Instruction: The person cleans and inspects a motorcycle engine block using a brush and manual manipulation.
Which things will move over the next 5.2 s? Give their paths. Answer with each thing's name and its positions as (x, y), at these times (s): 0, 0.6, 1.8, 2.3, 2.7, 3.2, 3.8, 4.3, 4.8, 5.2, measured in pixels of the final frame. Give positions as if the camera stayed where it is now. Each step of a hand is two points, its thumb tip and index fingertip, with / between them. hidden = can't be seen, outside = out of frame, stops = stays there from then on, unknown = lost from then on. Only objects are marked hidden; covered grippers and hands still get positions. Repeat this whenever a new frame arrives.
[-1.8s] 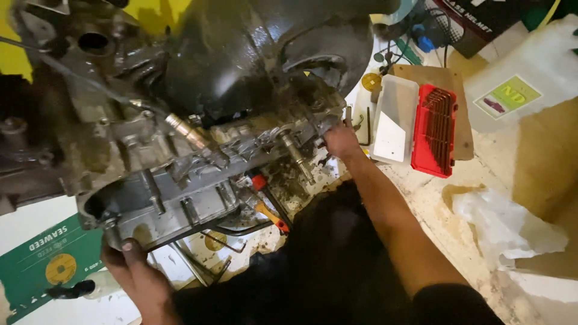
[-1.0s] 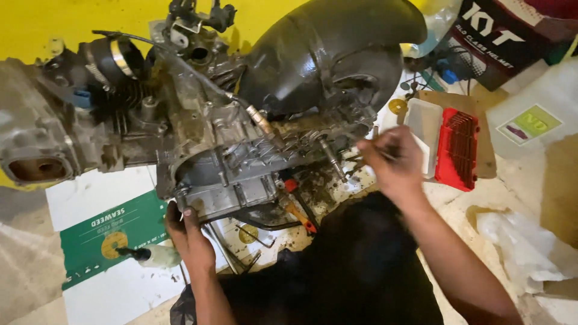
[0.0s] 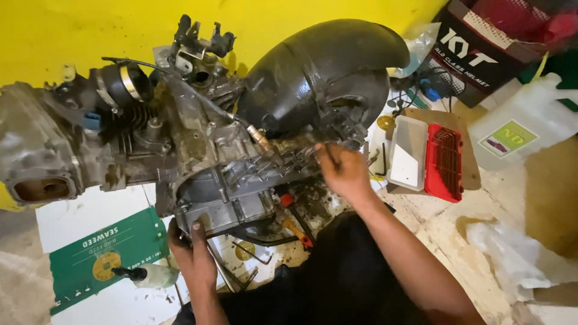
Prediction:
small cleaning brush: (322, 149) (315, 152) (319, 156) (316, 155) (320, 155) (315, 152) (318, 153) (175, 175) (142, 164) (139, 171)
left hand: (197, 229)/(177, 220) (197, 236)/(179, 220) (194, 237)/(175, 220) (195, 234)/(176, 221) (196, 236)/(175, 222) (194, 238)/(169, 224) (196, 237)/(168, 224) (194, 229)/(165, 223) stops
right hand: (319, 150)/(327, 173) (315, 158)/(312, 159) (316, 160)/(320, 177) (314, 158)/(315, 173) (317, 158)/(322, 176) (314, 153)/(319, 169) (314, 155)/(317, 171) (176, 185)/(201, 190) (149, 169)/(171, 171) (143, 179)/(162, 176)

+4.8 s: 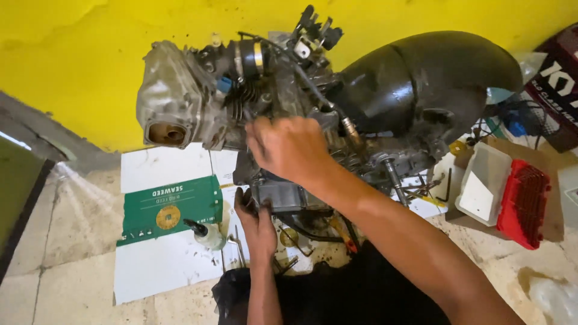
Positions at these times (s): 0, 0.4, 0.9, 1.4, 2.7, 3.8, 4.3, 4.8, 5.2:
small cleaning brush: (253, 126) (249, 132) (245, 129) (261, 133) (323, 82) (332, 113) outside outside outside
oxygen sensor with black cable: (344, 119) (344, 119) (344, 119) (344, 119) (344, 119) (347, 109) outside outside hidden
left hand: (268, 201)/(239, 190) (263, 200)/(235, 188) (256, 200)/(235, 192) (252, 199)/(235, 191) (252, 206)/(238, 191) stops
right hand: (257, 133)/(274, 139) (250, 140)/(265, 141) (246, 135)/(261, 137) (262, 139)/(279, 143) (329, 85)/(338, 82) (353, 111)/(347, 114) outside (230, 3)/(235, 12) (206, 2)/(222, 4)

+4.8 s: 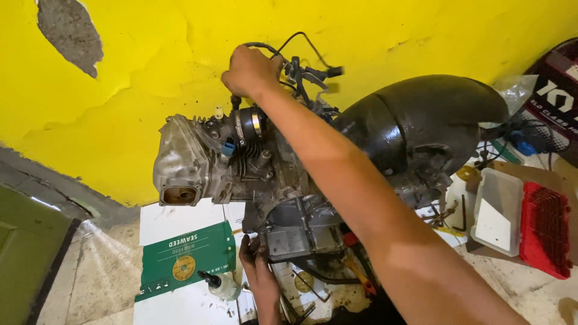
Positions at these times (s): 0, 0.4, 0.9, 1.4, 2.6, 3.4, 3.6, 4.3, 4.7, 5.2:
small cleaning brush: (246, 56) (225, 76) (306, 131) (303, 130) (293, 124) (288, 147) (286, 135) (287, 139) (291, 143) (299, 142)
left hand: (261, 253)/(248, 237) (263, 255)/(249, 237) (263, 256)/(249, 239) (266, 260)/(245, 241) (259, 256)/(241, 244) (253, 255)/(235, 244) (255, 252)/(236, 243) (258, 252)/(240, 243) (261, 248)/(241, 238) (261, 247)/(240, 237)
right hand: (237, 77)/(241, 84) (216, 80)/(230, 79) (306, 136)/(309, 135) (306, 135)/(310, 135) (305, 130)/(300, 126) (301, 149)/(304, 156) (296, 139)/(296, 143) (299, 140)/(299, 145) (302, 144)/(300, 151) (308, 144)/(305, 150)

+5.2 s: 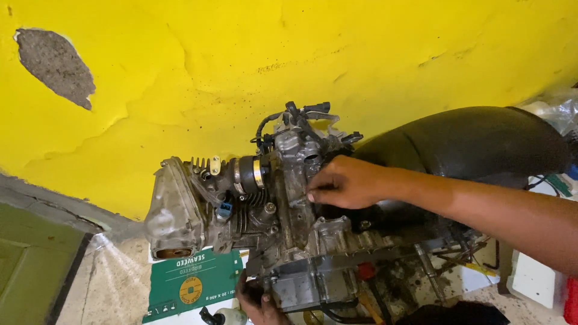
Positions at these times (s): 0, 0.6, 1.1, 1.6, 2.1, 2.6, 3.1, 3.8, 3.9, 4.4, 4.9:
small cleaning brush: (307, 196) (306, 205) (307, 202) (308, 221) (312, 226) (313, 199) (311, 171) (304, 174) (308, 179) (299, 177) (306, 190)
right hand: (316, 200)/(314, 203) (317, 202)/(308, 206) (321, 200)/(312, 202) (318, 210)/(312, 216) (326, 218)/(313, 221) (332, 198)/(319, 193) (321, 179)/(321, 171) (314, 183)/(314, 174) (314, 190)/(311, 183) (308, 181)/(304, 177) (311, 192)/(316, 196)

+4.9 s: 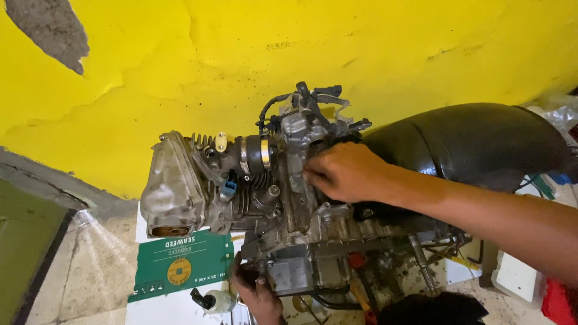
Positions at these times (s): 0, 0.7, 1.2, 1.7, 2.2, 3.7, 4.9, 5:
small cleaning brush: (306, 173) (306, 177) (303, 173) (309, 162) (304, 147) (312, 156) (317, 163) (322, 177)
right hand: (312, 176)/(316, 180) (313, 185)/(313, 184) (311, 177)/(310, 173) (314, 164)/(327, 165) (316, 153)/(325, 150) (323, 161)/(323, 159) (328, 168)/(326, 167) (335, 181)/(331, 182)

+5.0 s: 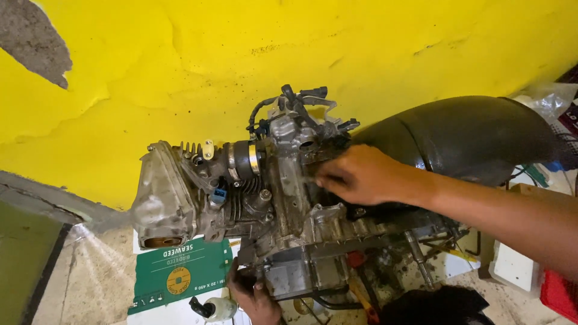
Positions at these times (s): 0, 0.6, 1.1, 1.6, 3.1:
small cleaning brush: (315, 180) (314, 174) (315, 174) (317, 197) (314, 169)
right hand: (328, 183)/(324, 184) (317, 179)/(323, 183) (319, 180)/(320, 182) (327, 199)/(329, 202) (319, 175)/(329, 181)

